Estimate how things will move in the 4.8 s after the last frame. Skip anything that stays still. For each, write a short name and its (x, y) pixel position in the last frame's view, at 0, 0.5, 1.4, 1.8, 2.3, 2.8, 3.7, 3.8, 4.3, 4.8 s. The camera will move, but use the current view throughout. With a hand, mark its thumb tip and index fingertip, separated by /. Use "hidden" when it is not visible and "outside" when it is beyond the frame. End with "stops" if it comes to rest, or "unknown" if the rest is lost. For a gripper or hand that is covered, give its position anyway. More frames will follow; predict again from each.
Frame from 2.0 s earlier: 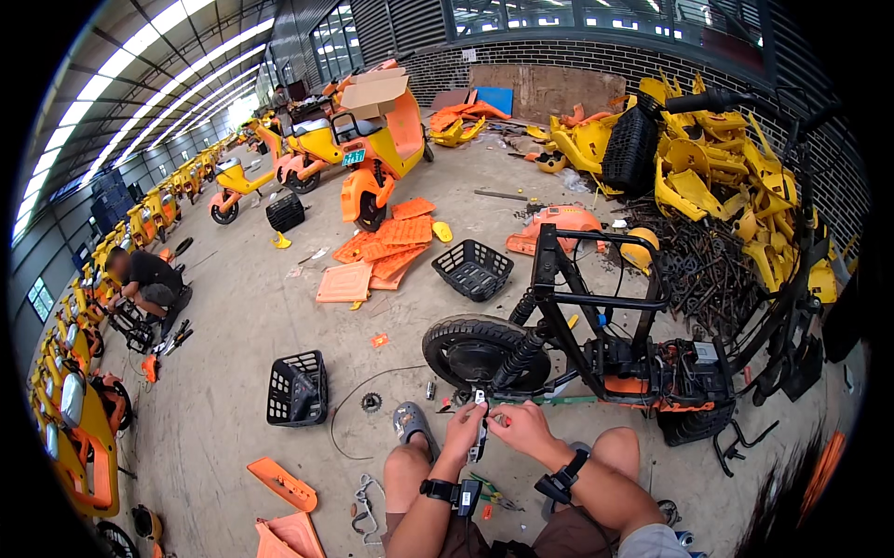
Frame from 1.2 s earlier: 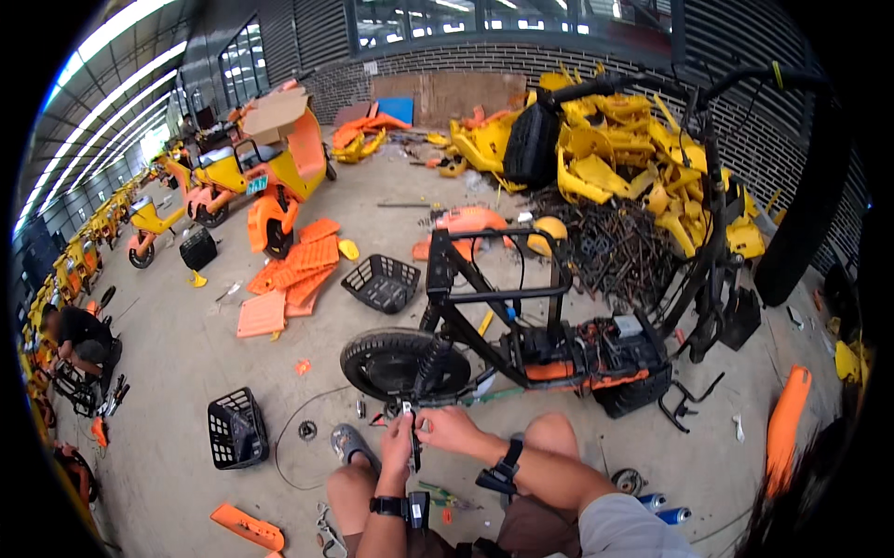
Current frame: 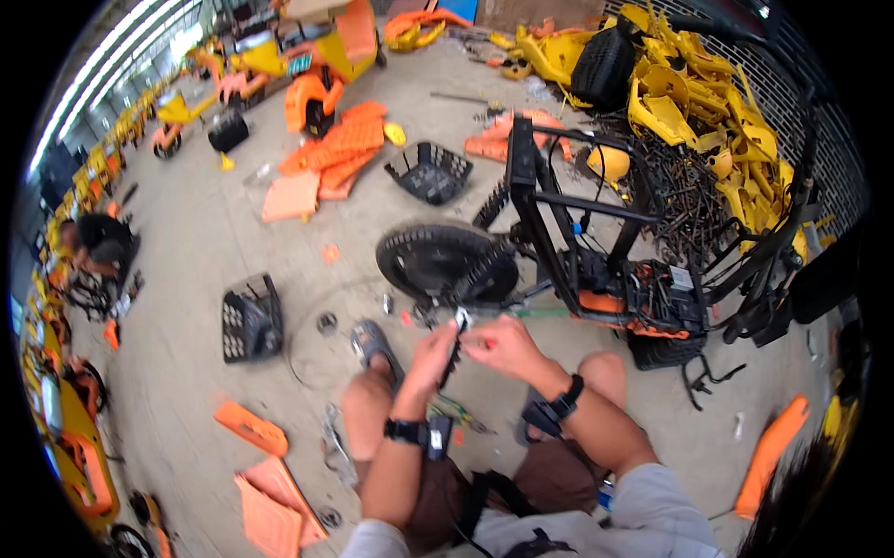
black oval scooter light with metal brackets: (453, 349) (447, 352) (403, 349) (404, 344) (422, 338) (408, 329) (413, 334) stops
red and black handled screwdriver: (483, 343) (473, 344) (460, 429) (477, 439) (477, 414) (508, 318) (493, 341) (493, 342) (492, 347) (491, 349)
left hand: (451, 324)/(464, 336) (441, 322)/(456, 339) (385, 324)/(407, 334) (383, 321)/(406, 320) (397, 309)/(428, 316) (372, 312)/(410, 301) (387, 312)/(422, 317) (387, 312)/(421, 317) (392, 313)/(403, 302) (402, 313)/(412, 304)
right hand: (467, 350)/(466, 341) (461, 348)/(462, 342) (477, 387)/(476, 395) (490, 406)/(490, 413) (495, 394)/(495, 393) (556, 305)/(556, 291) (544, 319)/(536, 316) (544, 320)/(536, 317) (538, 321)/(530, 323) (528, 329)/(523, 318)

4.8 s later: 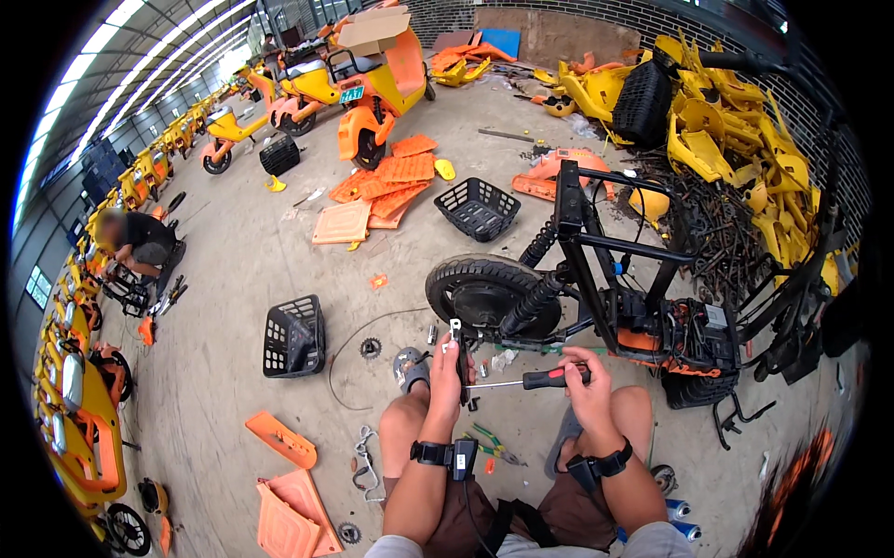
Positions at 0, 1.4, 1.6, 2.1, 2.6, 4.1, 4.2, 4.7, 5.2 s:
red and black handled screwdriver: (532, 381) (533, 381) (534, 381) (534, 380) (534, 379) (537, 376) (538, 375) (531, 378) (641, 327)
left hand: (450, 342)/(460, 335) (455, 343)/(467, 349) (454, 342)/(467, 349) (457, 343)/(466, 344) (458, 343)/(468, 344) (458, 343)/(469, 353) stops
right hand: (569, 363)/(565, 352) (562, 371)/(565, 349) (564, 368)/(565, 349) (564, 367)/(568, 347) (565, 370)/(567, 347) (567, 364)/(572, 343) (567, 364)/(571, 343) (563, 363)/(568, 345) (678, 264)/(678, 251)

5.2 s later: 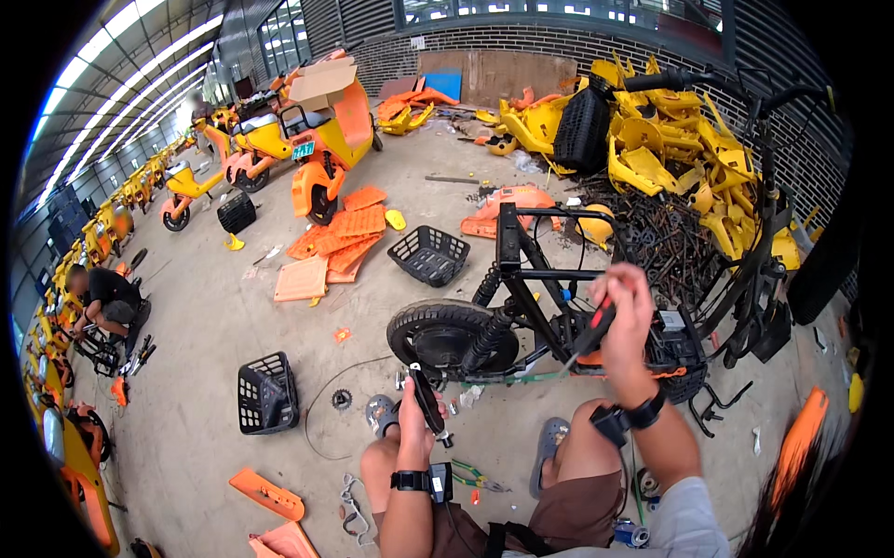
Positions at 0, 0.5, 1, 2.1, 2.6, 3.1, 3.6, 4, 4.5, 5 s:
black oval scooter light with metal brackets: (427, 402) (436, 404) (440, 399) (433, 393) (443, 398) (455, 401) stops
red and black handled screwdriver: (585, 343) (539, 210) (517, 213) (527, 315) (476, 425) (473, 428) stops
left hand: (405, 378)/(429, 389) (420, 379)/(436, 392) (431, 380)/(441, 381) (416, 371)/(448, 387) (420, 379)/(451, 391) (443, 381)/(459, 394) (446, 383)/(459, 394) (445, 384)/(458, 392) stops
right hand: (611, 282)/(610, 270) (540, 227)/(540, 211) (523, 236)/(522, 217) (479, 318)/(481, 311) (458, 426)/(457, 415) stops

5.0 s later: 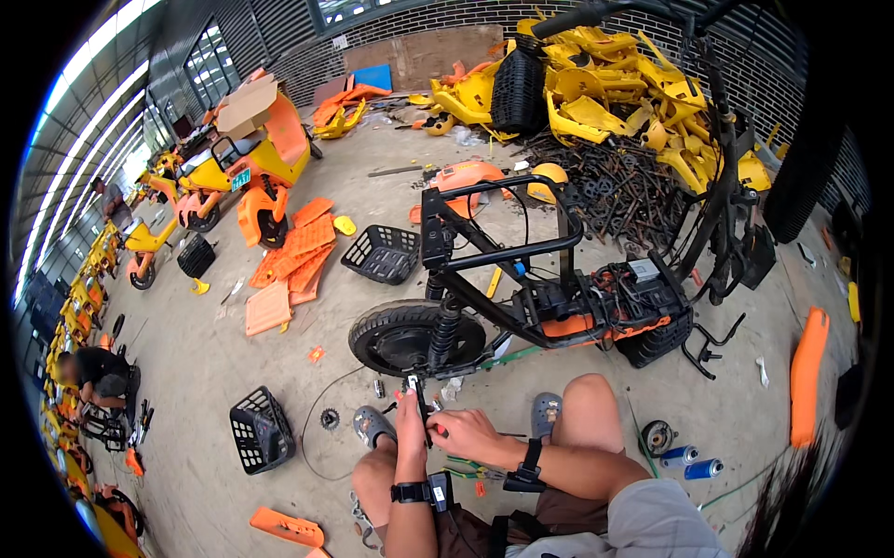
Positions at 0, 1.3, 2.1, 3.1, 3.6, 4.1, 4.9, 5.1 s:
black oval scooter light with metal brackets: (422, 413) (419, 414) (419, 415) (422, 412) (417, 411) (395, 419) stops
red and black handled screwdriver: (440, 431) (440, 431) (439, 432) (443, 430) (445, 423) (477, 408) (507, 493) (504, 480)
left hand: (404, 392)/(422, 399) (403, 392)/(424, 400) (406, 393)/(423, 400) (406, 392)/(423, 397) (400, 391)/(418, 397) (373, 397)/(396, 402) (360, 410)/(393, 409) (362, 406)/(397, 405)
right hand: (433, 431)/(433, 425) (433, 432)/(432, 426) (433, 433)/(433, 426) (433, 434)/(437, 426) (435, 430)/(439, 422) (452, 376)/(454, 383) (509, 457)/(507, 464) (501, 450)/(501, 454)

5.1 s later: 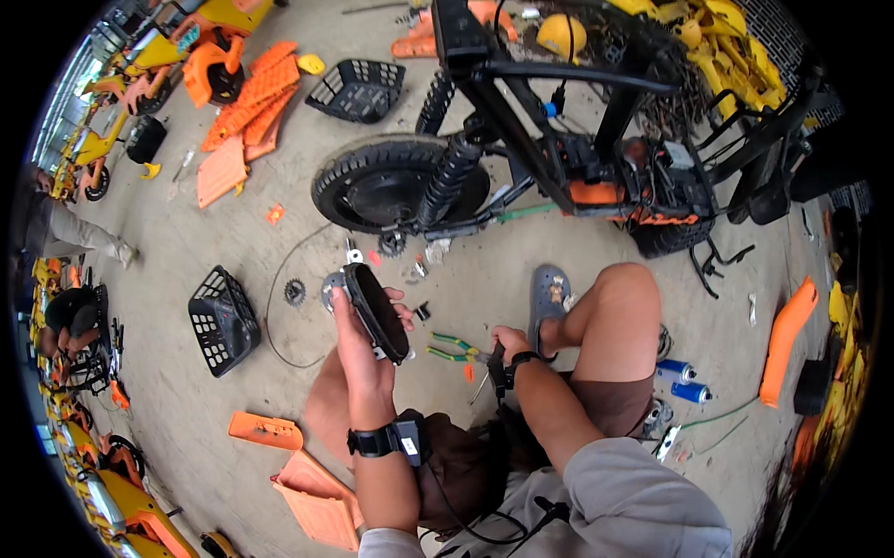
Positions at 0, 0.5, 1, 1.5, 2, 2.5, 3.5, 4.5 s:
black oval scooter light with metal brackets: (376, 311) (379, 292) (389, 281) (385, 284) (379, 286) (383, 285) (378, 291) (382, 293)
red and black handled screwdriver: (494, 363) (516, 276) (506, 283) (494, 287) (493, 287) (492, 286) (473, 295) (477, 301)
left hand: (332, 290)/(382, 283) (324, 295)/(392, 267) (353, 272)/(395, 267) (349, 272)/(391, 270) (344, 276)/(381, 264) (348, 275)/(383, 259) (353, 275)/(384, 275) (357, 275)/(388, 279)
right hand: (493, 326)/(493, 331) (519, 216)/(521, 207) (557, 233)/(552, 231) (544, 235)/(541, 236) (544, 235)/(540, 237) (540, 237)/(534, 237) (508, 276)/(509, 257) (504, 276)/(501, 249)

